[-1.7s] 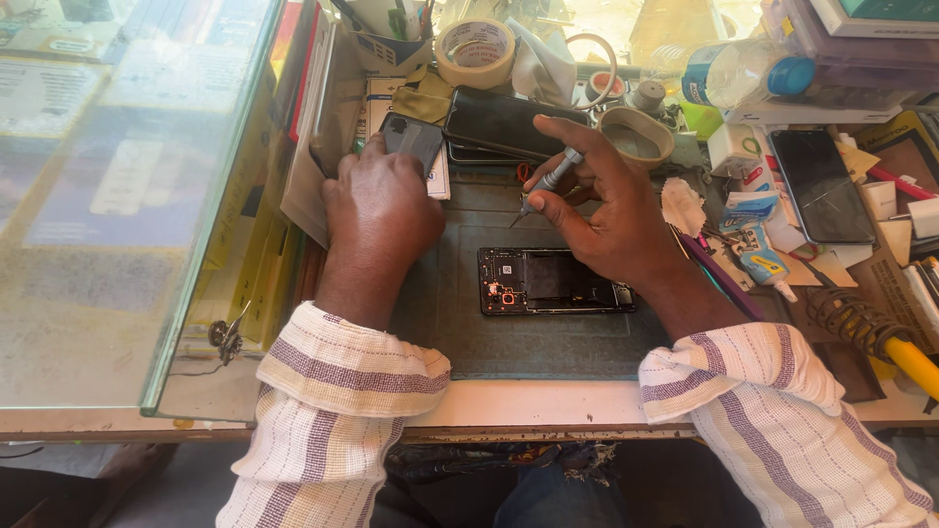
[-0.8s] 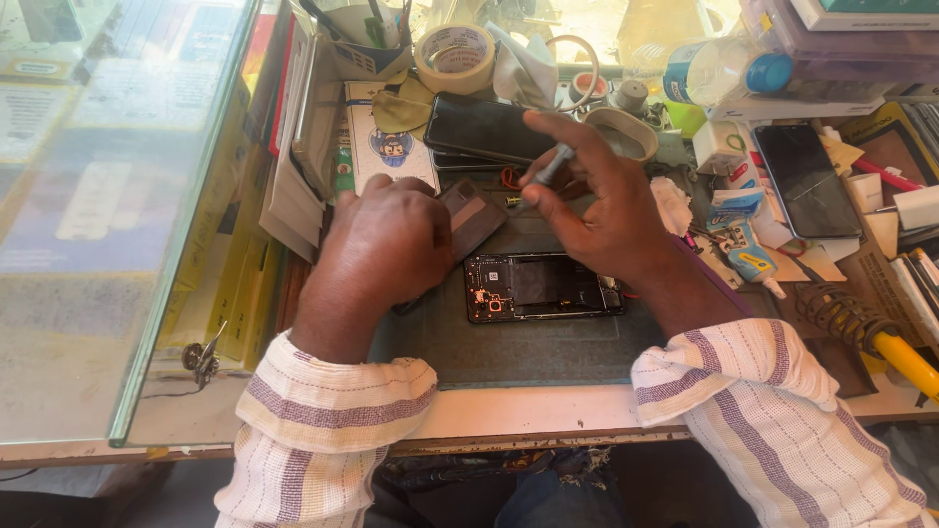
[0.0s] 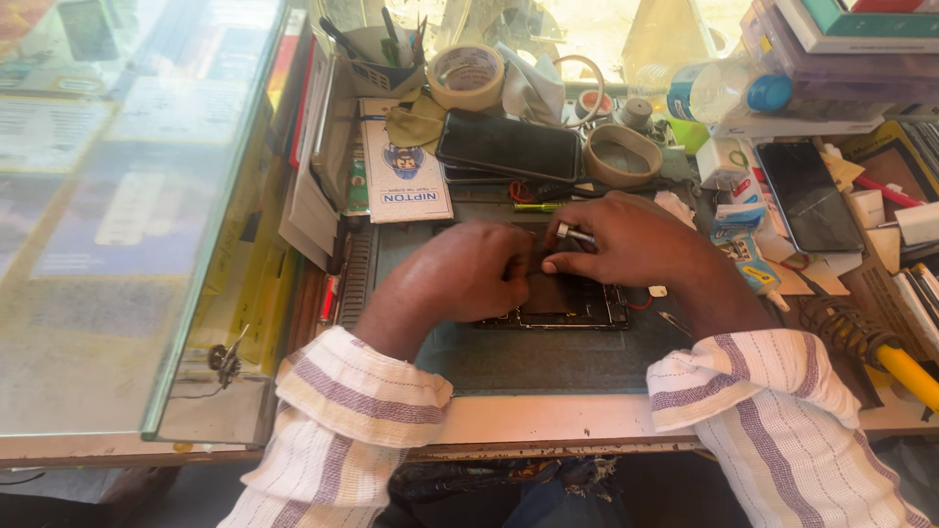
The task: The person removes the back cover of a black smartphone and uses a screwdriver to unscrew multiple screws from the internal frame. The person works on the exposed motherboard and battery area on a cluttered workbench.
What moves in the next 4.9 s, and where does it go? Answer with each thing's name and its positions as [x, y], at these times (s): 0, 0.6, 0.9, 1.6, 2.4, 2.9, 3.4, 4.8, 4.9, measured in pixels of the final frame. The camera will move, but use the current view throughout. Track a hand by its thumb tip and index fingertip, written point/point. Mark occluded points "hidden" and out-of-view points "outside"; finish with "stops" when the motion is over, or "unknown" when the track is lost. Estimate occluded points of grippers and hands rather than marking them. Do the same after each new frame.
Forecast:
grey precision screwdriver: [578, 236] [584, 213] [570, 186] [521, 225] [519, 225] [506, 227] [511, 219] stops
smartphone back cover: [537, 264] [525, 242] [496, 239] stops
left hand: [515, 280]/[510, 273] [505, 233]/[506, 220] [483, 221]/[477, 214] [471, 290]/[444, 250] [469, 286]/[447, 246] [468, 285]/[446, 244] [474, 291]/[445, 247] [490, 293]/[457, 255] [489, 294]/[459, 256]
right hand: [548, 269]/[559, 245] [561, 223]/[553, 198] [559, 209]/[548, 145] [509, 246]/[510, 195] [500, 241]/[507, 187] [503, 248]/[482, 179] [505, 237]/[495, 172] [532, 236]/[489, 175] [516, 242]/[492, 177]

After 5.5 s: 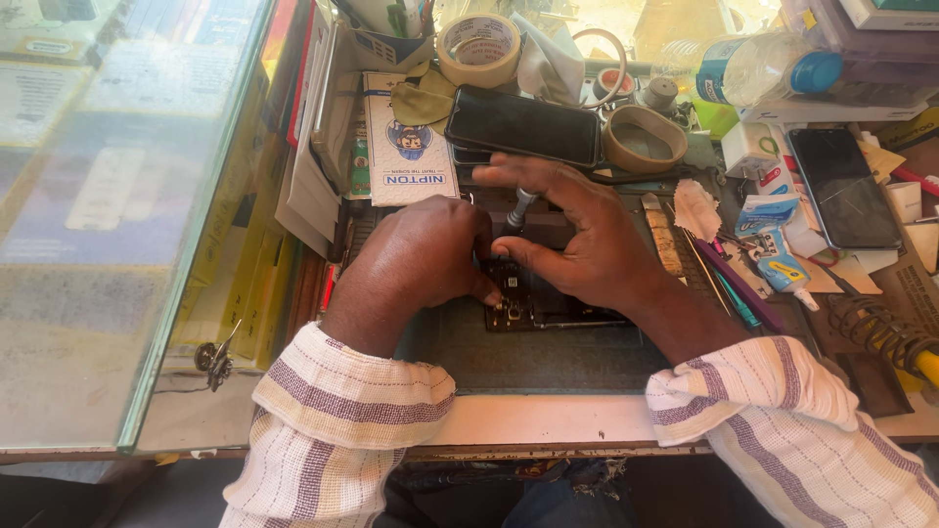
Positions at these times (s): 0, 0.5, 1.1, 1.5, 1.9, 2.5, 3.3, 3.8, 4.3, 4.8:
grey precision screwdriver: [516, 219] [515, 222] [514, 234] [517, 232] [518, 235] [516, 236] [544, 199] [568, 176] [538, 239] [515, 252]
left hand: [487, 301]/[479, 260] [486, 308]/[475, 268] [491, 317]/[478, 278] [492, 318]/[481, 276] [494, 319]/[482, 278] [490, 322]/[478, 279] [502, 264]/[497, 252] [509, 237]/[505, 232] [486, 294]/[474, 273] [482, 287]/[475, 267]
right hand: [500, 252]/[489, 176] [510, 255]/[488, 190] [557, 238]/[487, 190] [529, 252]/[494, 194] [530, 258]/[495, 199] [534, 253]/[495, 196] [538, 225]/[538, 141] [561, 198]/[568, 118] [533, 258]/[516, 203] [512, 273]/[499, 218]

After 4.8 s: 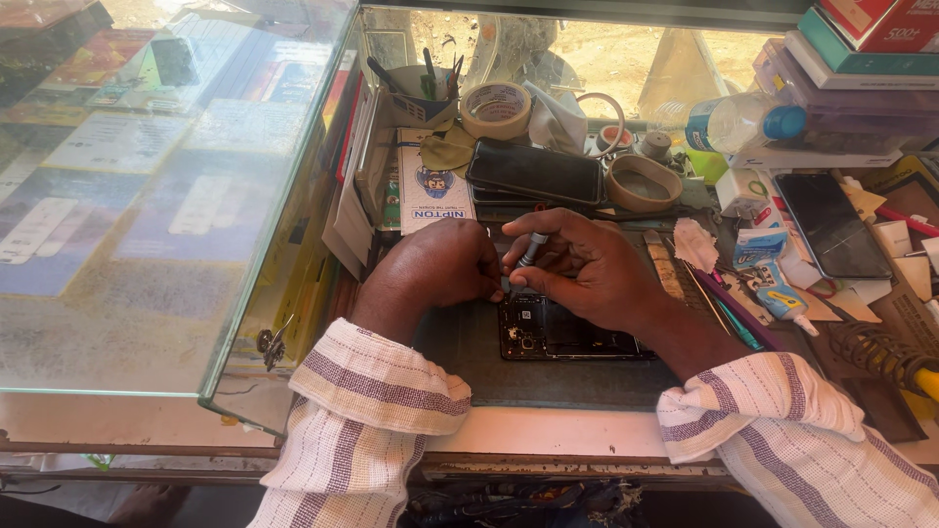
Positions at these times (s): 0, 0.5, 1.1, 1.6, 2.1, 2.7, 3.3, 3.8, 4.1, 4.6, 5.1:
right hand: [523, 279]/[511, 232] [509, 285]/[497, 243] [520, 281]/[493, 232] [529, 290]/[483, 229] [530, 289]/[485, 228] [546, 274]/[492, 199] [526, 291]/[487, 235] [515, 290]/[491, 224] [518, 289]/[493, 216] [530, 273]/[511, 201] [511, 294]/[490, 232]

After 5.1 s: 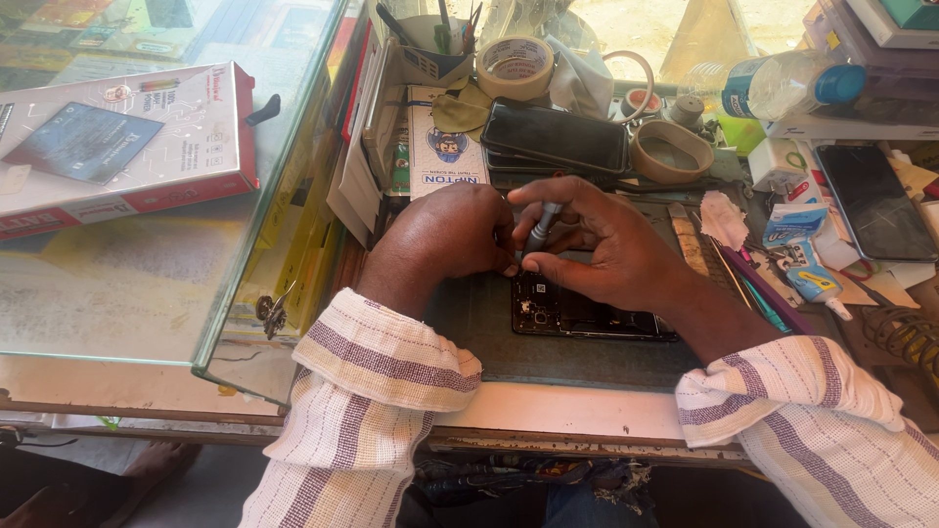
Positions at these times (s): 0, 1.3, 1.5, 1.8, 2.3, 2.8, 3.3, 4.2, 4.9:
right hand: [534, 269]/[515, 201] [557, 244]/[510, 184] [539, 251]/[510, 186] [540, 249]/[505, 184] [524, 269]/[512, 194] [541, 256]/[520, 179] [539, 254]/[520, 185] [537, 268]/[523, 205] [549, 256]/[521, 192]

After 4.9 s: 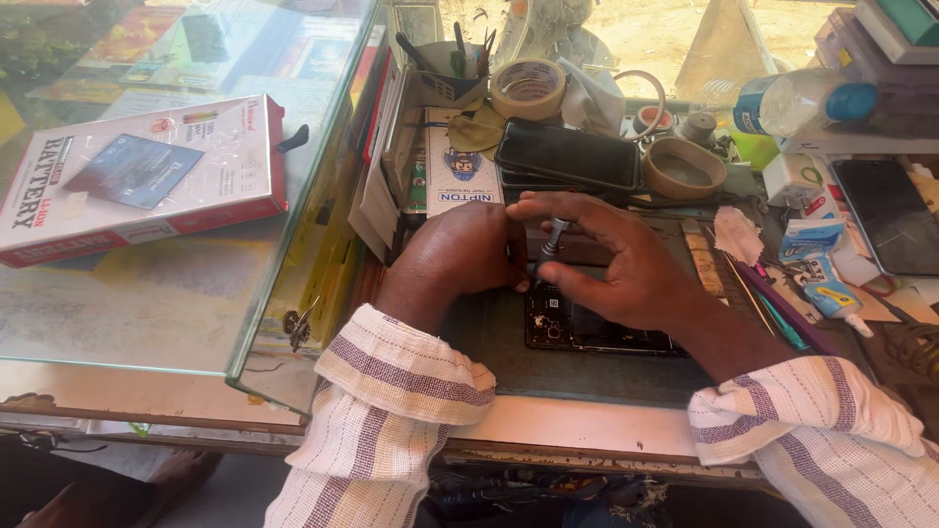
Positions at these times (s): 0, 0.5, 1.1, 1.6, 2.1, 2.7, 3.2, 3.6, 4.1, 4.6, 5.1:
grey precision screwdriver: [550, 248] [550, 257] [550, 250] [551, 247] [574, 213] [605, 188] [552, 258] [550, 265] [550, 268] [548, 261] [546, 270]
left hand: [519, 288]/[513, 265] [521, 277]/[518, 259] [523, 282]/[518, 250] [521, 283]/[514, 265] [527, 282]/[532, 272] [548, 234]/[521, 226] [525, 278]/[514, 260] [527, 279]/[514, 258] [526, 282]/[518, 260] [536, 267]/[521, 256] [527, 264]/[508, 252]
right hand: [554, 270]/[525, 210] [551, 282]/[524, 222] [548, 269]/[520, 219] [555, 275]/[531, 190] [570, 234]/[571, 155] [597, 203]/[613, 124] [548, 283]/[533, 220] [535, 297]/[526, 243] [530, 303]/[521, 250] [541, 287]/[519, 228] [534, 297]/[510, 238]

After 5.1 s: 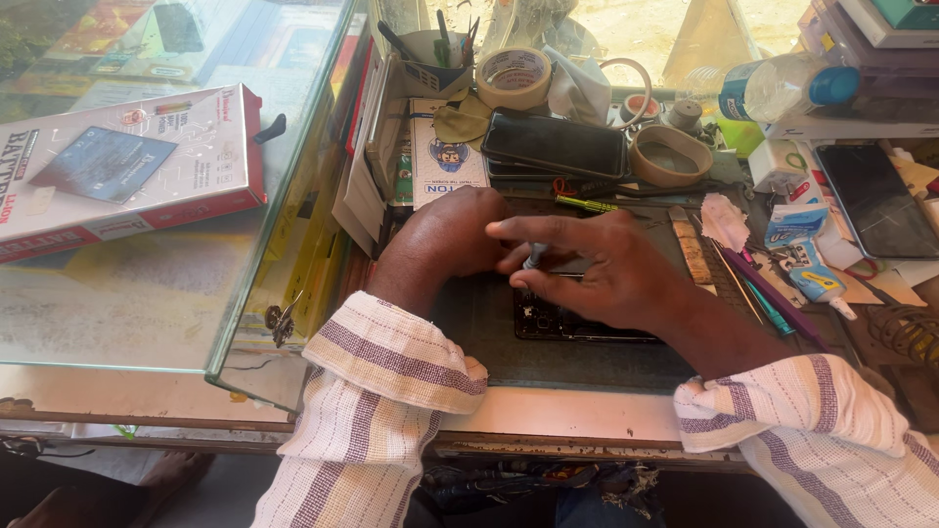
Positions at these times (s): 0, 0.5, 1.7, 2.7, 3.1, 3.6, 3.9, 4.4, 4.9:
left hand: [514, 255]/[495, 243] [520, 273]/[514, 242] [507, 262]/[500, 247] [517, 265]/[520, 234] [517, 266]/[513, 247] stops
right hand: [520, 287]/[494, 228] [563, 264]/[501, 218] [524, 293]/[522, 229] [566, 272]/[496, 238] [531, 274]/[496, 229] [548, 269]/[504, 227] [567, 262]/[503, 231] [565, 268]/[493, 236] [574, 265]/[498, 231]

